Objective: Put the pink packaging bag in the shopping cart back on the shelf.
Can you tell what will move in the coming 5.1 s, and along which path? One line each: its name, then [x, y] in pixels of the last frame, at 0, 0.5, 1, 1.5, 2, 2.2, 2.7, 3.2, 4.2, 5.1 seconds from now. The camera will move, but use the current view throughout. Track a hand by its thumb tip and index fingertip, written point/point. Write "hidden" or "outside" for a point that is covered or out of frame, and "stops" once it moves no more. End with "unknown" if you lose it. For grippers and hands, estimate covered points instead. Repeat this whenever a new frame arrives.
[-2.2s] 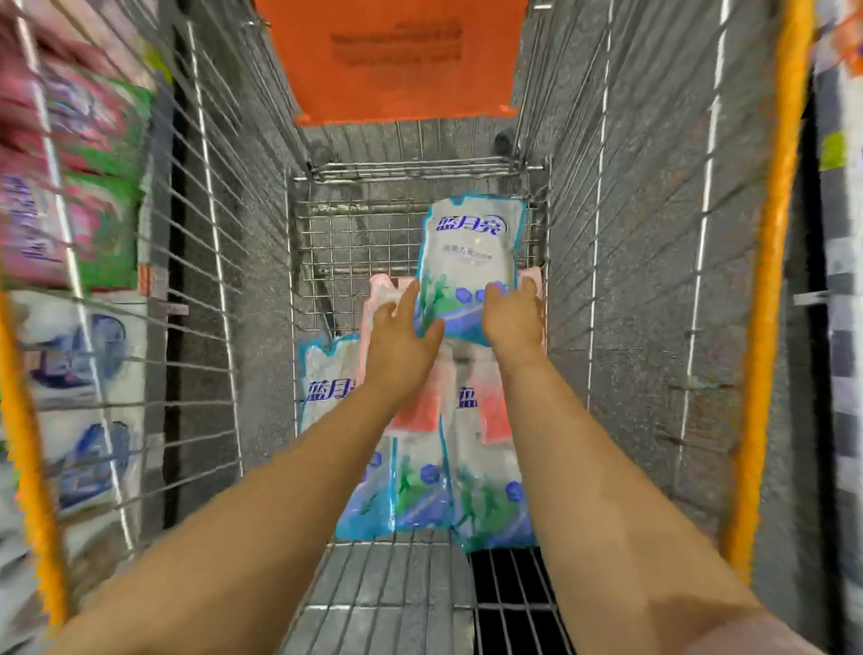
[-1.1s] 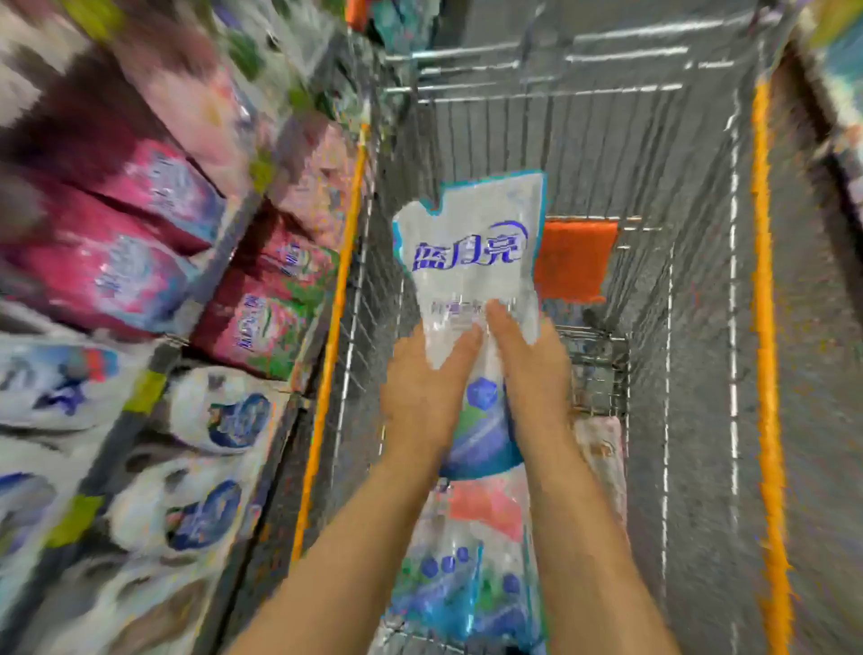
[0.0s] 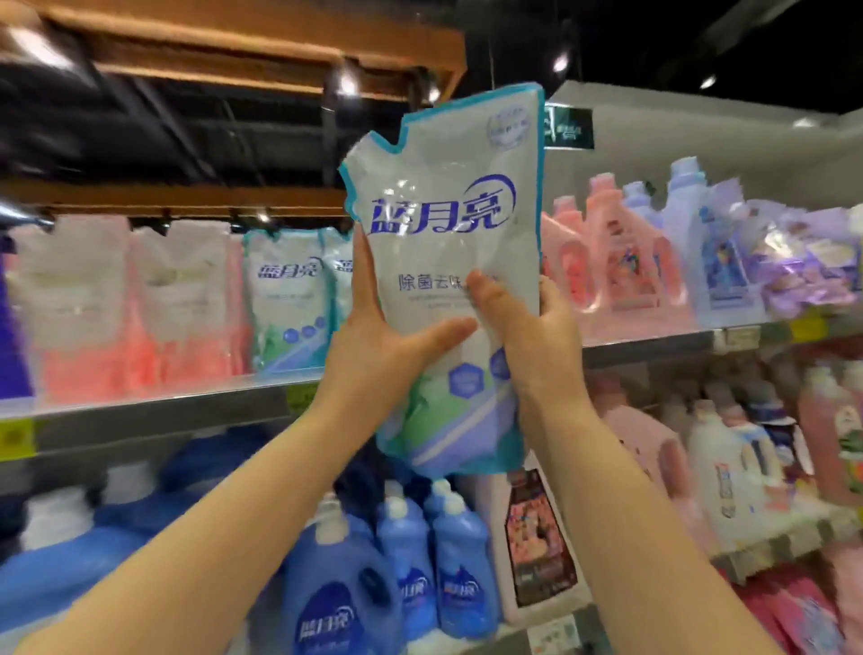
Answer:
blue and white detergent pouch: [449, 281] [317, 241] [280, 299] [278, 297] [276, 296] [277, 295] [274, 282] stops
left hand: [475, 328]/[369, 213] [337, 258]/[249, 189] [287, 301]/[219, 245] [271, 346]/[241, 279] [269, 340]/[235, 287] [269, 339]/[237, 293] [250, 313]/[220, 263] [289, 285]/[293, 310] unknown
right hand: [469, 279]/[484, 280] [326, 230]/[334, 239] [275, 283]/[292, 290] [289, 354]/[306, 321] [281, 352]/[309, 319] [279, 351]/[312, 315] [288, 316]/[323, 289] [370, 339]/[364, 329] unknown

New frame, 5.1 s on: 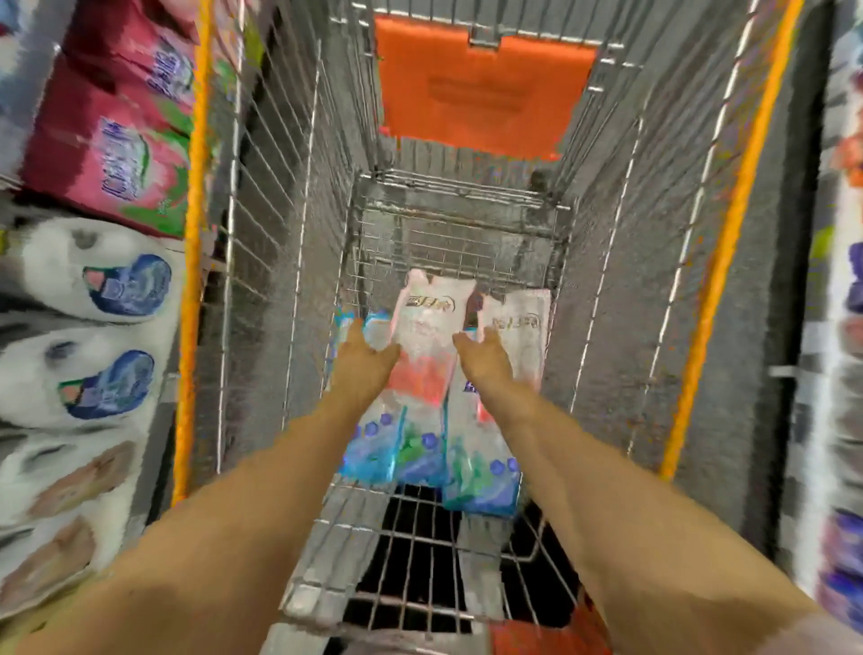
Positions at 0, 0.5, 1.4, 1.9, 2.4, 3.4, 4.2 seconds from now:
left hand: [397, 347]/[364, 327] [433, 314]/[417, 327] unknown
right hand: [461, 336]/[485, 329] [441, 320]/[444, 336] unknown

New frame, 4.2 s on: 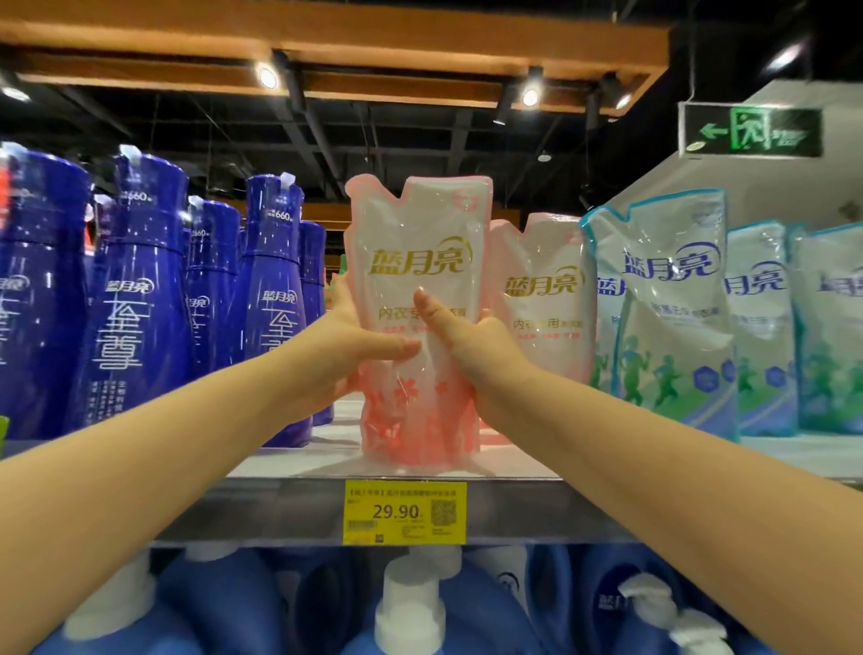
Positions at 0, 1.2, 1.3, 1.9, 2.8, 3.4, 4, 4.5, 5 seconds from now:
pink and white detergent pouch: [419, 319] hidden hidden hidden hidden hidden hidden [454, 311] [454, 311]

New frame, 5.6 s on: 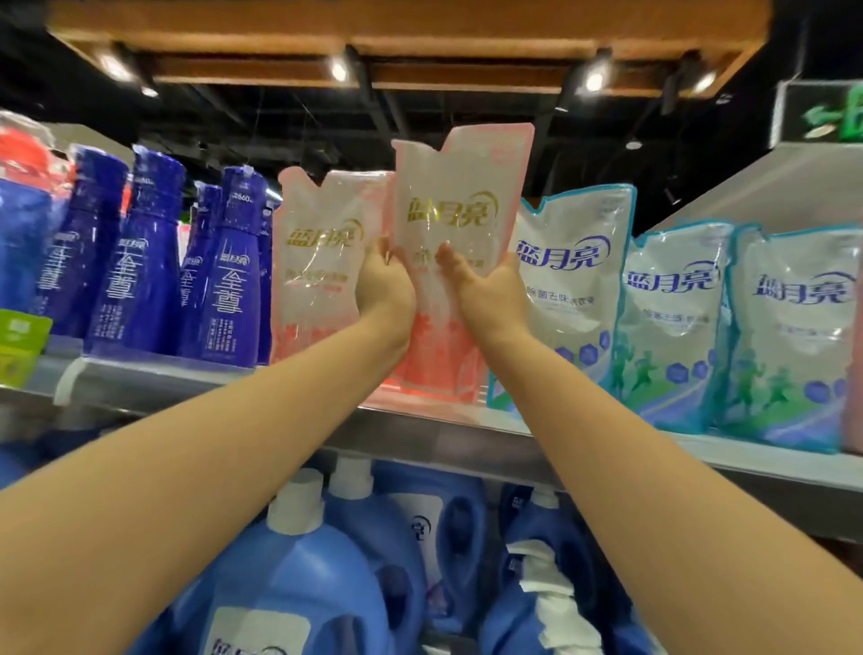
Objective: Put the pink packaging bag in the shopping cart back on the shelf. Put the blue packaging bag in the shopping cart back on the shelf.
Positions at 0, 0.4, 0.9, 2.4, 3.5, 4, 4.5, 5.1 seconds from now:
blue and white detergent pouch: [572, 294] [572, 294] [572, 294] [565, 297] [576, 315] stops
pink and white detergent pouch: [452, 262] [448, 290] [446, 294] [441, 284] stops
left hand: [391, 248]/[406, 236] [412, 284]/[406, 282] [442, 368]/[396, 276] [591, 372]/[526, 286] [770, 549]/[840, 603] unknown
right hand: [439, 241]/[474, 253] [419, 298]/[480, 287] [425, 348]/[481, 301] [561, 373]/[612, 345] outside unknown

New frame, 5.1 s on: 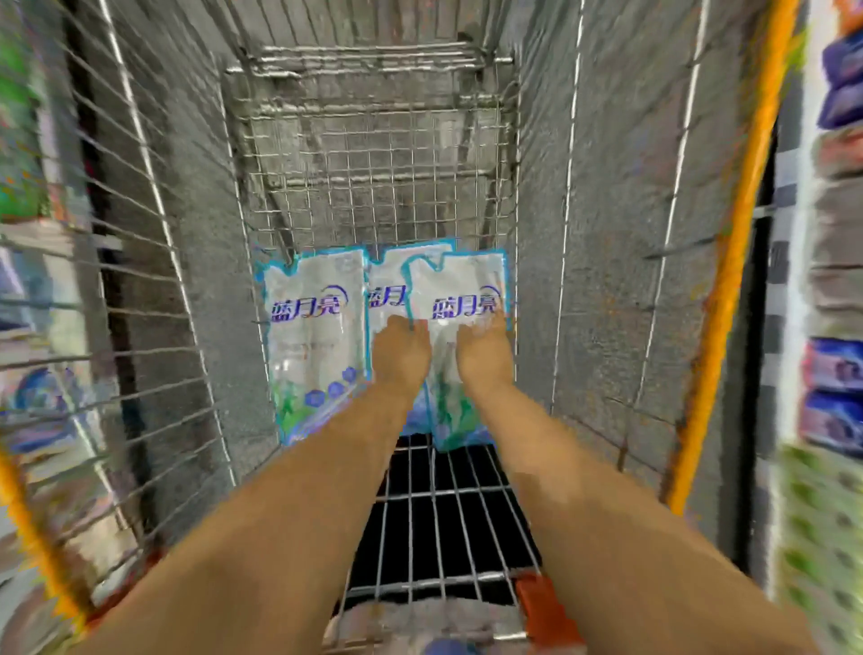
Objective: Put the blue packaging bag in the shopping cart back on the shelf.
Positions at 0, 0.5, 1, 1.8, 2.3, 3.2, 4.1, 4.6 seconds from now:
blue and white detergent pouch: [456, 344] [458, 320] [279, 227] hidden hidden hidden hidden hidden
left hand: [418, 318]/[410, 335] [452, 311]/[460, 319] [165, 309]/[203, 372] unknown
right hand: [465, 327]/[488, 311] [485, 292]/[483, 309] [411, 207]/[389, 200] unknown

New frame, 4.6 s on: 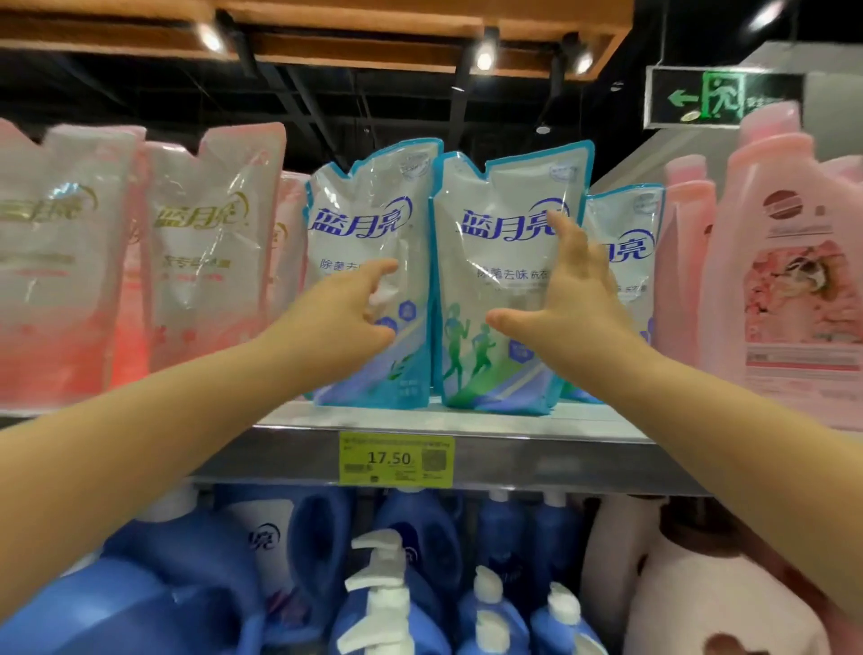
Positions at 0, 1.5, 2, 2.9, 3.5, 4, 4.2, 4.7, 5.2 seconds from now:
left hand: [391, 330]/[400, 259] [573, 342]/[605, 388] unknown
right hand: [487, 309]/[543, 203] [622, 331]/[580, 340] unknown

